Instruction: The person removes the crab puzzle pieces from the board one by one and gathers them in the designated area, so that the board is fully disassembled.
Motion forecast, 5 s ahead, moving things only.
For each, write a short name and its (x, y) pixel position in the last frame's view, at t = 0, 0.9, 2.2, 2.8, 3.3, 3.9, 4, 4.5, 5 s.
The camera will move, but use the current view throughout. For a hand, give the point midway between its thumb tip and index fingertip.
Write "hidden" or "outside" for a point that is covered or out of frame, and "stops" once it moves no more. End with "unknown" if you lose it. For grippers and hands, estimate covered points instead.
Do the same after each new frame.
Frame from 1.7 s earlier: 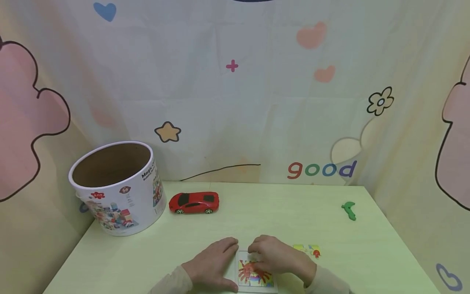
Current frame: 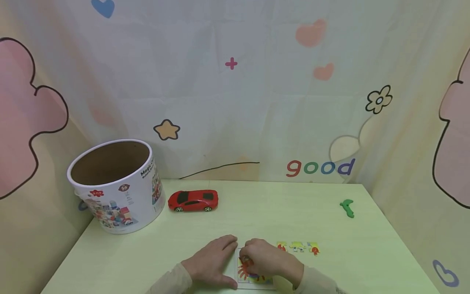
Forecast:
yellow puzzle piece with red crab legs: (244, 261) (245, 259) (254, 255) (260, 253) (266, 253) (274, 253) (276, 254) (281, 255) (284, 258)
right hand: (246, 257) (245, 257) (252, 252) (259, 249) (262, 248) (271, 248) (272, 248) (277, 250) (280, 252)

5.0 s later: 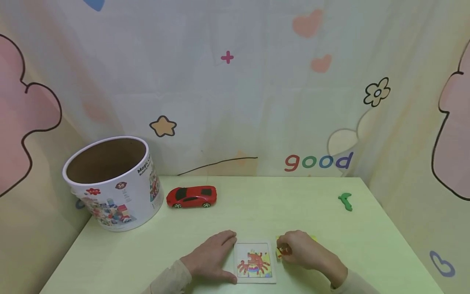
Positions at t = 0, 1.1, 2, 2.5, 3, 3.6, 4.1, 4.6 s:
right hand: (279, 247) (283, 252) (279, 249) (268, 244) (260, 246) (254, 249) (252, 251) (251, 253)

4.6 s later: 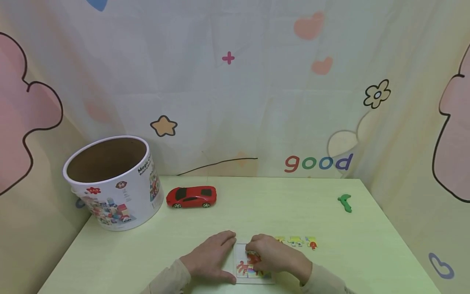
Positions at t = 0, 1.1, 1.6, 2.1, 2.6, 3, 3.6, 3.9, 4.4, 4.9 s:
orange-red crab body puzzle piece: (253, 258) (254, 258) (255, 256) (259, 254) (266, 252) (274, 251) (282, 253) (285, 253) (289, 253) (292, 254)
right hand: (251, 253) (253, 254) (252, 252) (258, 249) (265, 247) (271, 246) (277, 247) (280, 247) (284, 249) (287, 249)

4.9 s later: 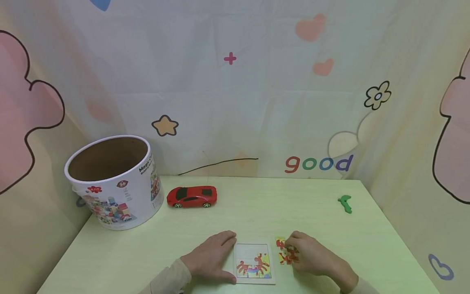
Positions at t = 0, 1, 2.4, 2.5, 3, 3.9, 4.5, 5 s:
right hand: (287, 250) (294, 252) (294, 256) (293, 253) (284, 248) (271, 244) (265, 244) (262, 248)

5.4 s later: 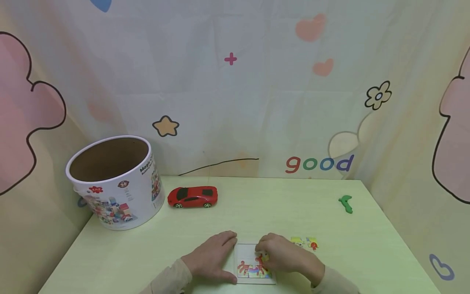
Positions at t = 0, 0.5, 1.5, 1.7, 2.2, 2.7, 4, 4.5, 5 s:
yellow and red crab edge puzzle piece: (262, 259) (262, 258) (263, 257) (263, 256) (266, 254) (273, 252) (290, 247) (295, 246) (301, 245)
right hand: (260, 252) (259, 255) (260, 254) (260, 253) (262, 249) (267, 246) (280, 243) (285, 242) (291, 242)

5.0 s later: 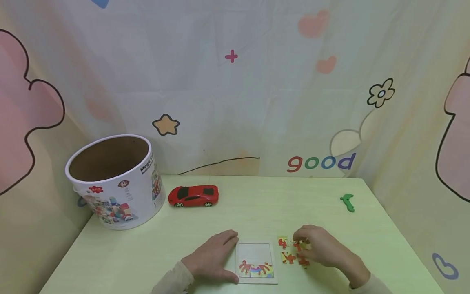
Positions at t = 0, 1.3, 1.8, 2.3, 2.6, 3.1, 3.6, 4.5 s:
yellow and red crab edge puzzle piece: (303, 244) (311, 247) (317, 250) (319, 253) (320, 254) (320, 256) stops
right hand: (292, 241) (303, 244) (307, 246) (310, 251) (312, 252) (312, 254) (311, 255) (308, 252)

